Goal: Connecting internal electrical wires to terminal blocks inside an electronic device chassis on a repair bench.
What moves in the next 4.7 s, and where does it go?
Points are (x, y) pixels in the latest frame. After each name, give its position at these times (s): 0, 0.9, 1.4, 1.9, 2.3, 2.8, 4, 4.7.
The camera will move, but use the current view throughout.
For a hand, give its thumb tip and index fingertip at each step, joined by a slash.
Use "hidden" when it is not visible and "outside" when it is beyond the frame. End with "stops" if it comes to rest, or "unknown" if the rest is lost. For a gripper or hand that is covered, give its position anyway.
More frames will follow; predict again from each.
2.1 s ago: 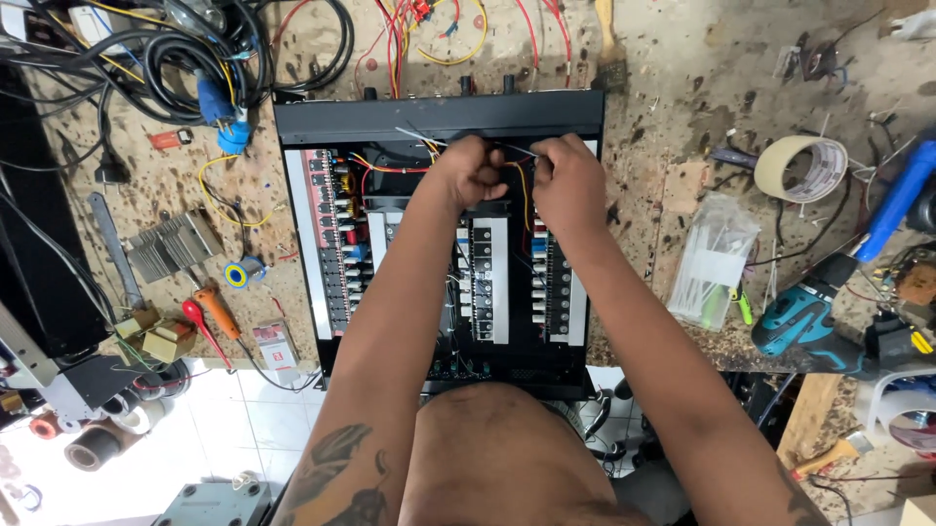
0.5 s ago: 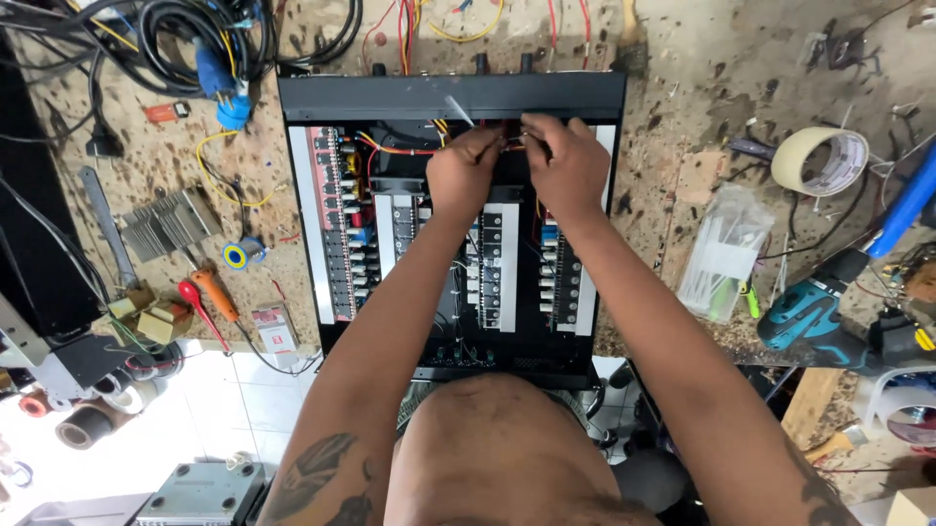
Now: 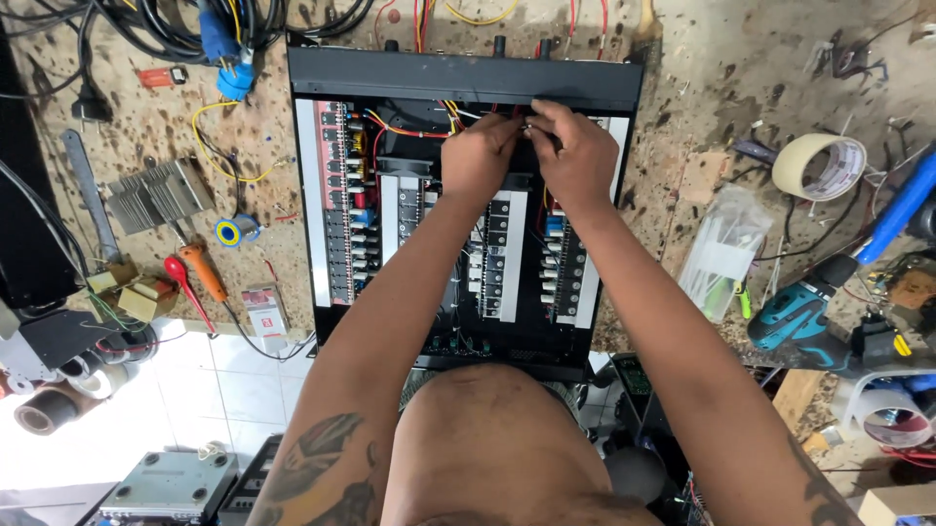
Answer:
white zip tie: (475, 117) (518, 122) (519, 120) (525, 125) (531, 121) (529, 113) (527, 120) (527, 125)
left hand: (513, 132)/(521, 126) (507, 131)/(520, 125) (514, 138)/(525, 116) (515, 132)/(521, 126) (515, 119)/(510, 122) (510, 119)/(500, 130) (511, 120)/(503, 134) (511, 121)/(509, 132)
right hand: (529, 126)/(532, 103) (526, 126)/(531, 105) (532, 130)/(542, 92) (548, 134)/(554, 104) (549, 134)/(560, 107) (539, 129)/(543, 109) (543, 136)/(542, 139) (546, 139)/(545, 143)

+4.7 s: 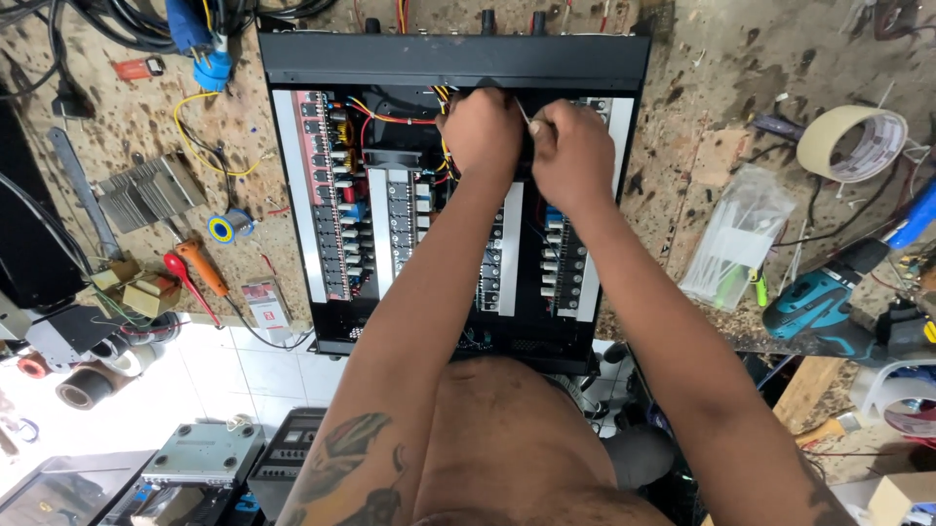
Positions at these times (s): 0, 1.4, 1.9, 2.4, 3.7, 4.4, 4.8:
green-handled cutters: (747, 285) (747, 285) (747, 285) (747, 285) (761, 347) (677, 375) (597, 272)
left hand: (507, 105)/(505, 116) (508, 101)/(492, 119) (507, 106)/(500, 113) (346, 256)/(350, 244) (318, 344)/(280, 321) (290, 312)/(257, 287) (429, 184)/(413, 142)
right hand: (543, 126)/(543, 130) (524, 97)/(506, 98) (536, 117)/(517, 105) (749, 297)/(771, 279) (810, 339)/(771, 332) (700, 374)/(693, 368) (575, 276)/(621, 257)

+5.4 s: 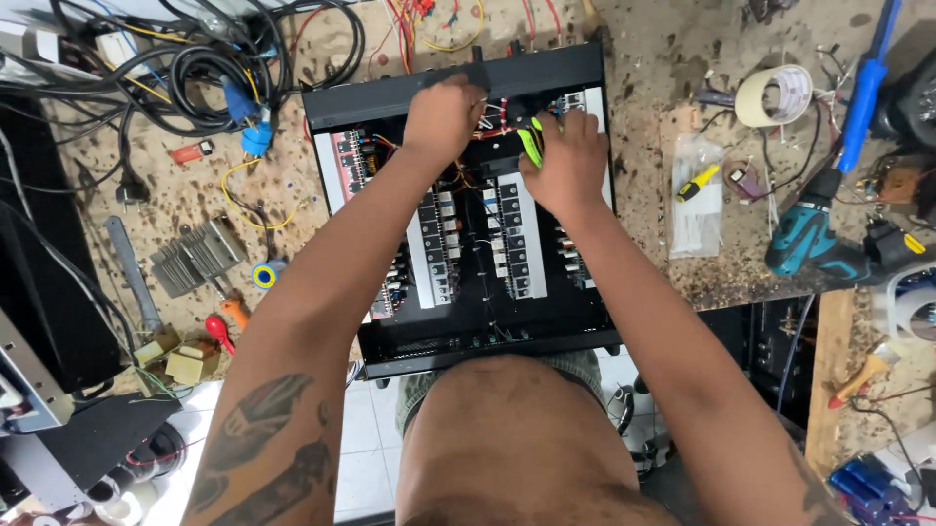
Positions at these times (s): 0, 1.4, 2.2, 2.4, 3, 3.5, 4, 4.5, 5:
green-handled cutters: (529, 139) (510, 126) (500, 131) (498, 131) (495, 128) (530, 275) (506, 354) (760, 253) (738, 244)
white zip tie: (493, 108) (477, 106) (464, 89) (466, 89) (465, 86) (464, 248) hidden hidden hidden
left hand: (475, 102)/(472, 118) (452, 92)/(460, 95) (431, 82)/(437, 80) (432, 82)/(436, 81) (432, 80)/(437, 78) (429, 248)/(435, 252) (464, 334)/(472, 328) (434, 360)/(430, 348) (477, 369)/(463, 353)
right hand: (529, 156)/(544, 116) (519, 144)/(528, 107) (507, 152)/(502, 104) (505, 151)/(504, 105) (504, 146)/(499, 112) (517, 274)/(521, 228) (484, 358)/(487, 348) (739, 260)/(760, 249) (725, 253)/(754, 247)

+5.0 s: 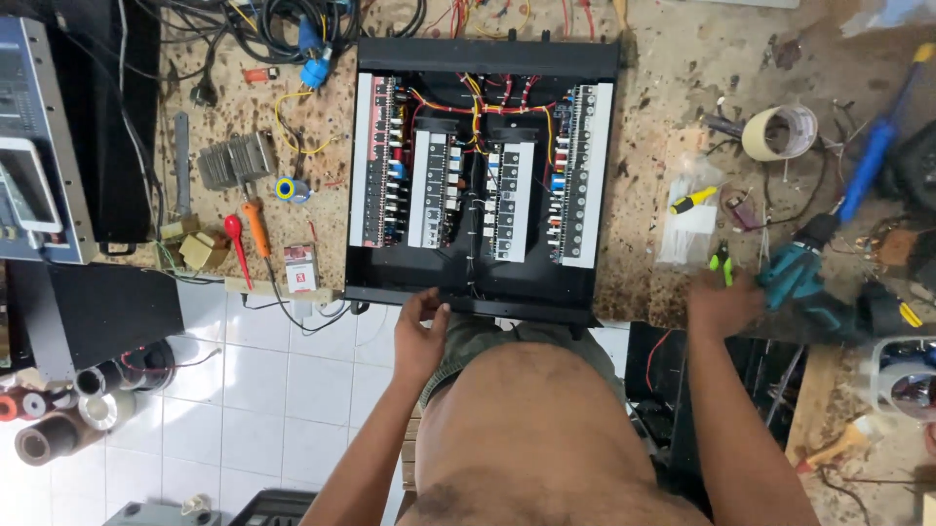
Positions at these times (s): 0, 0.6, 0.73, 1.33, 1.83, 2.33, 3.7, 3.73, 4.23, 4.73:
red and yellow wire bundle: (477, 110) (481, 110) (488, 112) (483, 109) (484, 108) (486, 107) hidden hidden hidden (435, 109)
left hand: (443, 307)/(435, 291) (473, 112)/(465, 111) (481, 112)/(469, 112) (477, 96)/(471, 107) (478, 90)/(471, 106) (483, 88)/(475, 105) unknown
right hand: (710, 275)/(739, 273) (622, 207)/(627, 200) (617, 199)/(623, 198) (601, 193)/(610, 190) stops

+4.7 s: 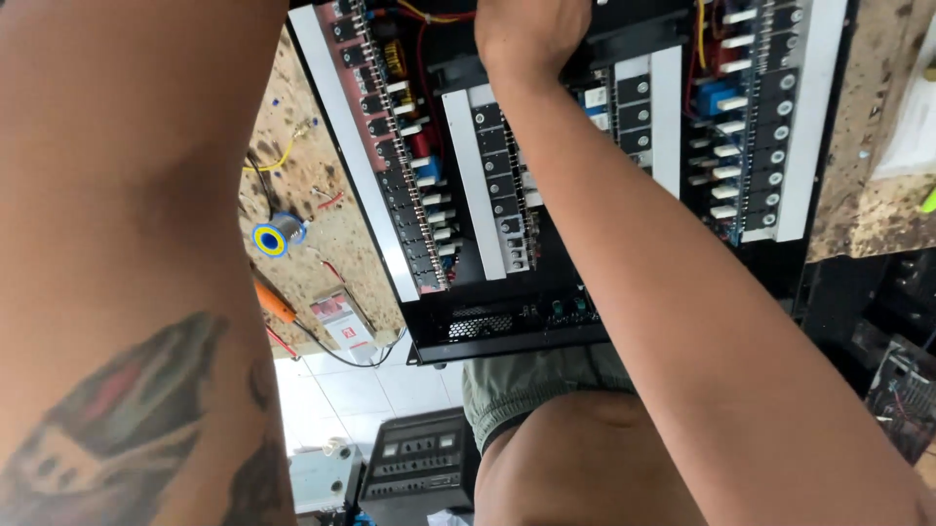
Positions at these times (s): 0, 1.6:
red and yellow wire bundle: (446, 15) outside
left hand: (401, 17)/(376, 32) outside

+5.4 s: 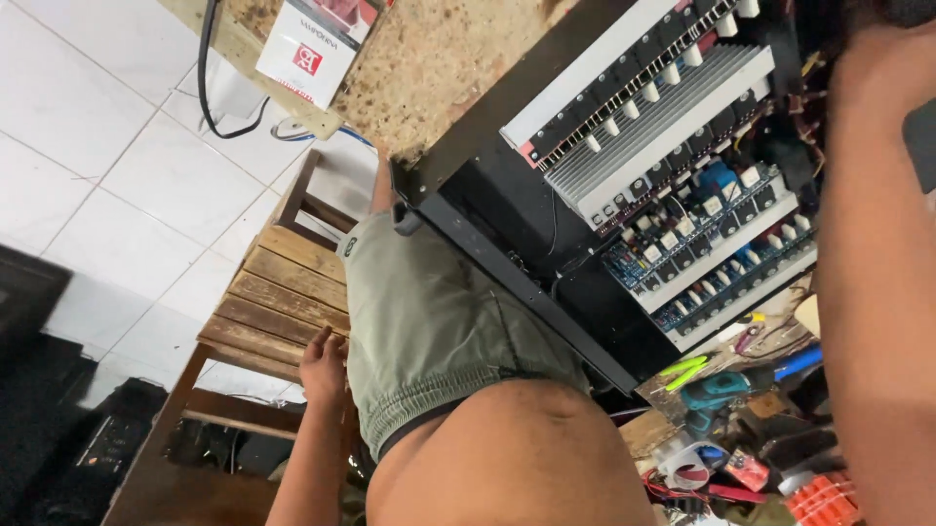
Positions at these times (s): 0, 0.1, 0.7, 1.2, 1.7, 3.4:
left hand: (333, 340)/(330, 330) (338, 331)/(340, 321) (351, 316)/(354, 309) (345, 311)/(349, 302) (346, 303)/(349, 298) (838, 177)/(858, 151)
right hand: outside outside (862, 24)/outside (876, 32)/outside (861, 16)/outside outside

